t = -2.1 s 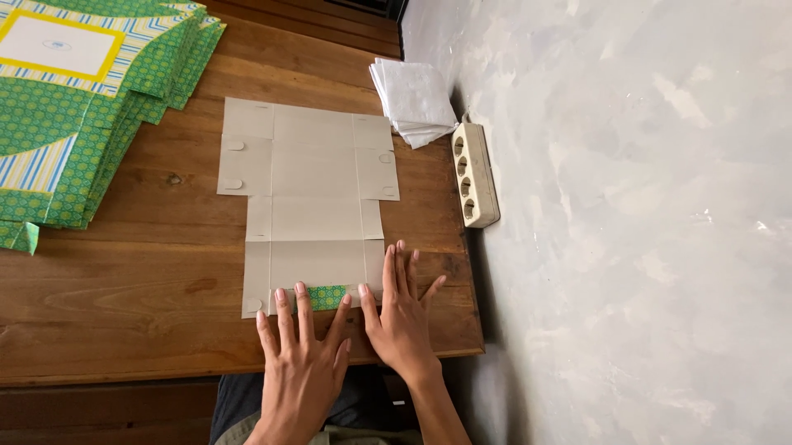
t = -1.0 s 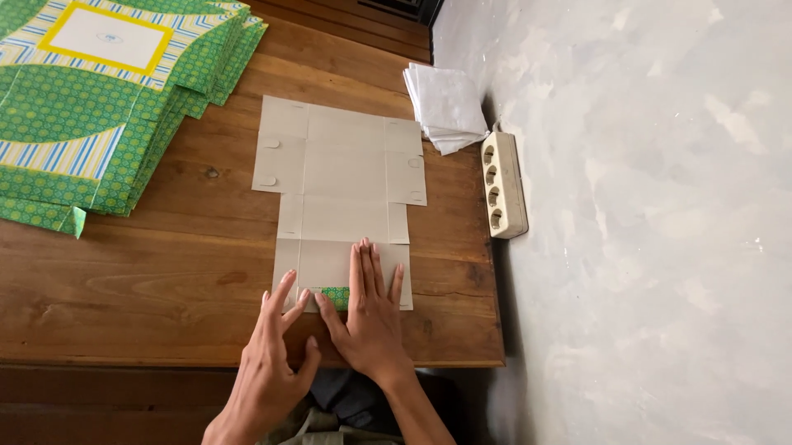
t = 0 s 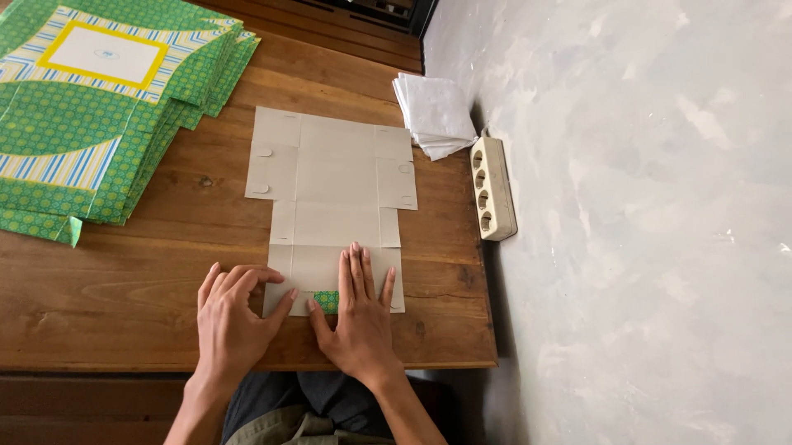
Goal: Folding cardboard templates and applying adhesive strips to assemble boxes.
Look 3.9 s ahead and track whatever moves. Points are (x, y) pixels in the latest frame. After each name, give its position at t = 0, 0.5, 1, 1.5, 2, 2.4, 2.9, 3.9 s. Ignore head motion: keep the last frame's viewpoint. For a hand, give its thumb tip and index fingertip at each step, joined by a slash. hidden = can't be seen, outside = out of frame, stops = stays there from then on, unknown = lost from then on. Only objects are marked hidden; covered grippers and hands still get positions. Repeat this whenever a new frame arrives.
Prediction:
left hand: (293, 290)/(280, 284) (295, 309)/(286, 283) (301, 280)/(279, 285) (292, 310)/(284, 289) (298, 283)/(281, 286) (298, 297)/(285, 286) (285, 323)/(301, 317) (281, 321)/(308, 290)
right hand: (310, 301)/(346, 249) (311, 300)/(346, 249) (311, 300)/(346, 249) (311, 299)/(346, 249) (310, 299)/(346, 248) (314, 297)/(346, 249) (407, 315)/(400, 283) (402, 307)/(387, 279)

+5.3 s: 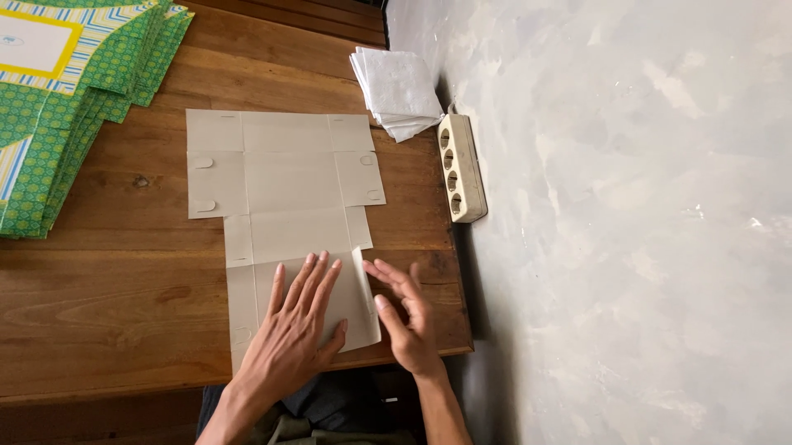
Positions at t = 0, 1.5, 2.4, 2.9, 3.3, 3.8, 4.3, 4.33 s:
left hand: (346, 323)/(340, 263) (346, 322)/(347, 288) (361, 342)/(345, 288) (362, 341)/(343, 289) (360, 338)/(345, 288) (359, 336)/(345, 286) (355, 339)/(343, 293) (355, 339)/(343, 294)
right hand: (376, 298)/(376, 261) (365, 311)/(348, 300) (354, 291)/(368, 290) (350, 269)/(363, 263) (361, 306)/(392, 257) (350, 269)/(390, 227) (349, 289)/(394, 245) (349, 295)/(395, 249)

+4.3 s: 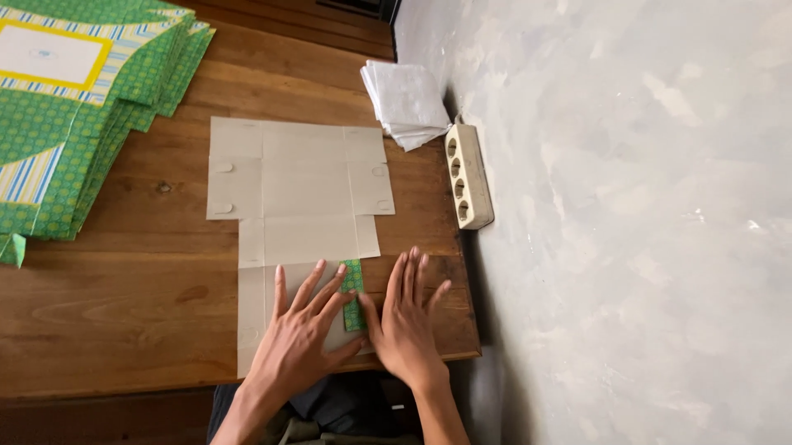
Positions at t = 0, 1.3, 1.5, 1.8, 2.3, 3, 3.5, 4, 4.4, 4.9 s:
green patterned cardboard box template with plain grey back: (308, 236) (312, 236) (311, 237) (312, 236) (306, 235) (326, 244) (314, 242) stops
left hand: (365, 340)/(354, 295) (365, 345)/(353, 294) (368, 347)/(355, 294) (365, 346)/(355, 293) (369, 343)/(350, 287) (288, 347)/(230, 301) (290, 343)/(261, 300) (297, 354)/(293, 314) (300, 372)/(288, 322) (267, 331)/(262, 285)
right hand: (359, 297)/(404, 253) (363, 304)/(404, 259) (366, 322)/(407, 275) (360, 299)/(403, 255) (356, 265)/(396, 226) (366, 318)/(349, 267) (313, 313)/(334, 267) (292, 336)/(278, 298) stops

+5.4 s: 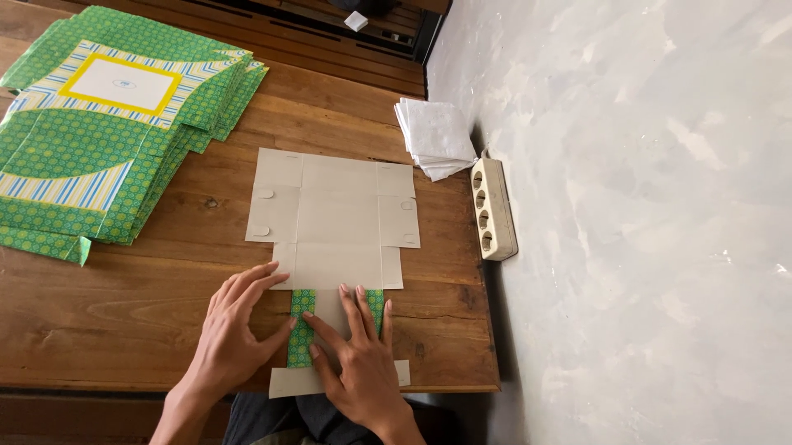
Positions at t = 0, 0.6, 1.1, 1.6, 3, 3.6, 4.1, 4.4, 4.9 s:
green patterned cardboard box template with plain grey back: (338, 265) (338, 265) (338, 265) (338, 264) (341, 267) (345, 306) (336, 354) (317, 318) (324, 303)
left hand: (292, 323)/(287, 277) (296, 330)/(282, 284) (294, 330)/(269, 276) (294, 293)/(265, 248) (275, 329)/(325, 311) (265, 343)/(263, 331) (237, 266)/(245, 257) (266, 253)/(259, 243) (356, 276)/(355, 212)
right hand: (311, 346)/(302, 314) (312, 346)/(303, 314) (310, 346)/(302, 313) (310, 347)/(304, 314) (387, 351)/(343, 322) (434, 346)/(432, 334) (445, 267)/(434, 255) (382, 261)/(389, 266) (372, 247)/(382, 255)

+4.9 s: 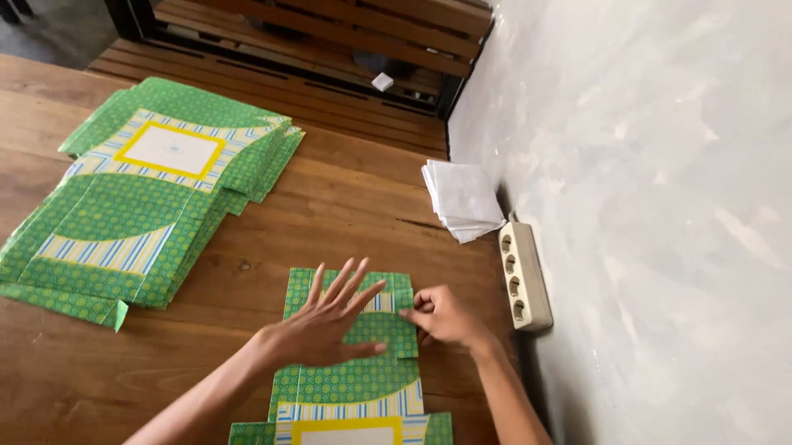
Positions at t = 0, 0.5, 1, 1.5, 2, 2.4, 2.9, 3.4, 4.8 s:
green patterned cardboard box template with plain grey back: (348, 375) (345, 342) (345, 344) (343, 347) stops
left hand: (384, 349)/(384, 278) (387, 328)/(392, 252) (386, 325)/(388, 278) (384, 325)/(383, 269) (377, 326)/(384, 267) (379, 327)/(384, 269) (379, 327)/(383, 269) (378, 328)/(383, 269) (361, 267)/(370, 242)
right hand: (398, 313)/(408, 321) (405, 277)/(407, 295) (386, 277)/(389, 269) (385, 286)/(387, 258) (380, 326)/(381, 253) (378, 304)/(380, 255) (385, 279)/(382, 255) (378, 329)/(381, 254) (380, 302)/(381, 256)

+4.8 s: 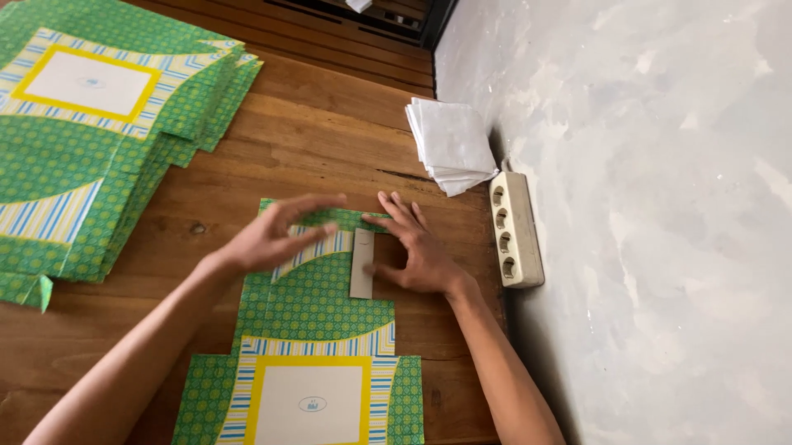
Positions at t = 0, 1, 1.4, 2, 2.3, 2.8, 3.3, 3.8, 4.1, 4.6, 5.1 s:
green patterned cardboard box template with plain grey back: (317, 315) (323, 315) (335, 317) (344, 306) stops
left hand: (337, 235)/(348, 204) (308, 262)/(277, 204) (297, 221)/(285, 184) (315, 244)/(306, 203) (316, 252)/(311, 221) (312, 240)/(303, 207) (306, 287)/(308, 219) (310, 264)/(309, 215) (310, 238)/(307, 210) (308, 241)/(309, 211) (308, 282)/(313, 213)
right hand: (362, 270)/(362, 218) (372, 256)/(322, 232) (375, 248)/(335, 231) (351, 248)/(345, 209) (340, 259)/(322, 235) stops

